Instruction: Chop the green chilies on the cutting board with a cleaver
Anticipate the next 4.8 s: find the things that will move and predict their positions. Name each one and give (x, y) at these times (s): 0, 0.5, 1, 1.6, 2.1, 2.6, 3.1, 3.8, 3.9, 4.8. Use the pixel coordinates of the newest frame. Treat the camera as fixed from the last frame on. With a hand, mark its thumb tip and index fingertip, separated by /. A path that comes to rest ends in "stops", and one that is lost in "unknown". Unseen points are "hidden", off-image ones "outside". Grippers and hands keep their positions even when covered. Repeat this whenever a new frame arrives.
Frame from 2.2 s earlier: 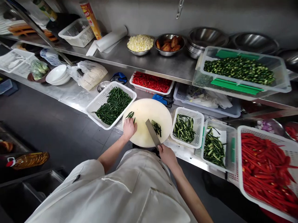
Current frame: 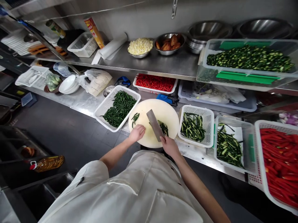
steel cleaver: (155, 125) (161, 134) (155, 126) (159, 134) (159, 133) (156, 137) (159, 136) (154, 137) (158, 135) (153, 138)
left hand: (145, 131)/(147, 130) (153, 133)/(156, 132) (155, 139)/(158, 138) (138, 132)/(141, 130) (157, 141)/(160, 140) (138, 120)/(138, 118) (155, 139)/(158, 137) (136, 122)/(136, 121) (140, 126)/(141, 125) (136, 120)/(137, 117)
right hand: (161, 136)/(161, 141) (168, 147)/(169, 152) (161, 138)/(161, 141) (168, 147)/(169, 152) (166, 145)/(167, 149) (165, 148)/(166, 154) (168, 149)/(169, 153) (164, 148)/(166, 153) (166, 147)/(167, 151) (163, 147)/(164, 152)

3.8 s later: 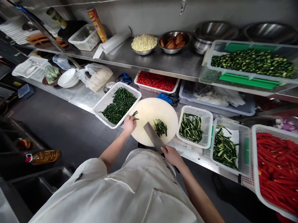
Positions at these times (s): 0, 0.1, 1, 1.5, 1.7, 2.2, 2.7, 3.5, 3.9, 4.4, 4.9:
steel cleaver: (153, 136) (157, 134) (152, 136) (154, 130) (154, 130) (148, 120) (154, 129) (149, 124) (147, 121) (144, 116) (180, 134)
single green chili: hidden hidden hidden (134, 113) (134, 113) (134, 113) (142, 122) (147, 125) hidden hidden hidden
left hand: (135, 120)/(136, 119) (139, 124)/(141, 123) (135, 117)/(136, 115) (152, 138)/(155, 137) (153, 139)/(155, 138) (153, 139)/(155, 139) (141, 124)/(143, 122) (150, 134)/(151, 133) (148, 131)/(150, 131) (147, 131)/(150, 131) (162, 139)/(160, 124)
right hand: (163, 147)/(164, 152) (164, 146)/(165, 150) (161, 146)/(162, 151) (162, 143)/(163, 146) (162, 144)/(163, 147) (155, 133)/(157, 135) (161, 140)/(162, 144) unknown

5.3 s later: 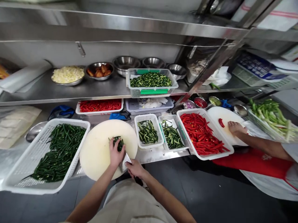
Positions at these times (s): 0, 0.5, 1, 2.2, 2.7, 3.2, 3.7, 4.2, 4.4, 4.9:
steel cleaver: (126, 163) (159, 142) (162, 148) (134, 152) (133, 149) (130, 148) (120, 148) (120, 147) (114, 150) (133, 162)
pile of sliced green chilies: (118, 144) (155, 125) hidden hidden hidden hidden hidden hidden hidden hidden
handful of whole green chilies: hidden hidden hidden hidden hidden (60, 149) (101, 143) (108, 145) (105, 144) (102, 143)
left hand: (124, 145)/(122, 139) (155, 127)/(153, 122) (143, 135)/(139, 125) (73, 146)/(63, 144) (78, 160)/(77, 147) (61, 150)/(59, 147) (99, 147)/(102, 139) (117, 155)/(112, 141) (109, 152)/(107, 139) (108, 160)/(112, 154)
right hand: (125, 163)/(128, 166) (157, 151)/(160, 156) (164, 158)/(166, 165) (134, 165)/(140, 171) (132, 164)/(134, 169) (132, 162)/(132, 166) (127, 160)/(127, 166) (126, 159)/(127, 160) (120, 162)/(122, 163) (141, 176)/(141, 179)

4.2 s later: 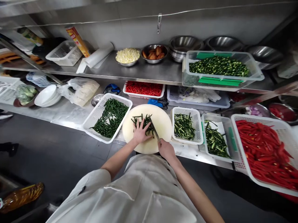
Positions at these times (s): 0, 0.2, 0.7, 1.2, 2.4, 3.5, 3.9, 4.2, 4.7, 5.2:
steel cleaver: (155, 129) (149, 130) (165, 147) (166, 144) (165, 141) (167, 142) (166, 141) (161, 134) (165, 141) (166, 144)
handful of whole green chilies: (144, 125) (141, 122) (139, 121) stops
left hand: (151, 136)/(149, 122) (144, 130)/(144, 119) (143, 136)/(147, 133) (159, 141)/(162, 140) (158, 139)/(161, 139) (155, 140)/(157, 139) (157, 140)/(160, 140) (158, 140)/(161, 140) (150, 128)/(152, 126) (157, 140)/(160, 139)
right hand: (159, 142)/(159, 143) (154, 142)/(154, 144) (172, 162)/(170, 164) (174, 160)/(173, 163) (173, 157)/(172, 160) (175, 157)/(174, 161) (175, 157)/(175, 159) (169, 149)/(170, 151) (173, 156)/(173, 161) (174, 157)/(174, 162)

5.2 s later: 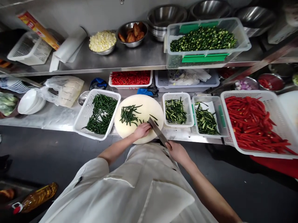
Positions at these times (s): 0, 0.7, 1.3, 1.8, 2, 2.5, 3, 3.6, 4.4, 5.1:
steel cleaver: (158, 132) (158, 130) (154, 118) (158, 130) (158, 132) (155, 124) (158, 132) (153, 134) (157, 131) (151, 122)
left hand: (150, 129)/(152, 128) (149, 126)/(151, 124) (149, 126)/(151, 125) (149, 129)/(151, 128) (151, 129)/(153, 129) (143, 126)/(147, 124) (150, 131)/(153, 130) (136, 125)/(139, 122) (148, 130)/(152, 128) (148, 130)/(151, 129)
right hand: (166, 143)/(167, 147) (166, 141)/(167, 145) (159, 129)/(159, 133) (166, 142)/(167, 145) (168, 142)/(168, 146) (162, 137)/(161, 139) (166, 143)/(167, 146) (162, 143)/(163, 147) (166, 143)/(167, 146) (158, 133)/(159, 136)

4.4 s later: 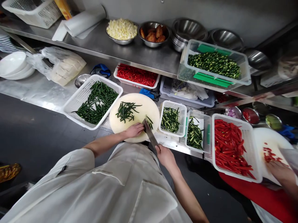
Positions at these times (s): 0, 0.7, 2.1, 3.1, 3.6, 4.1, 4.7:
steel cleaver: (150, 133) (147, 124) (149, 128) (149, 131) (150, 135) (149, 126) (148, 132)
left hand: (142, 131)/(146, 130) (142, 130)/(145, 130) (138, 125)/(142, 124) (138, 116)/(140, 115) (142, 131)/(145, 131) (141, 125)/(143, 125) (142, 130)/(144, 130)
right hand: (157, 147)/(157, 150) (151, 136)/(151, 139) (154, 141)/(153, 145) (154, 143)/(153, 146) (157, 147)/(156, 151) (153, 139)/(152, 142) (155, 146)/(154, 149)

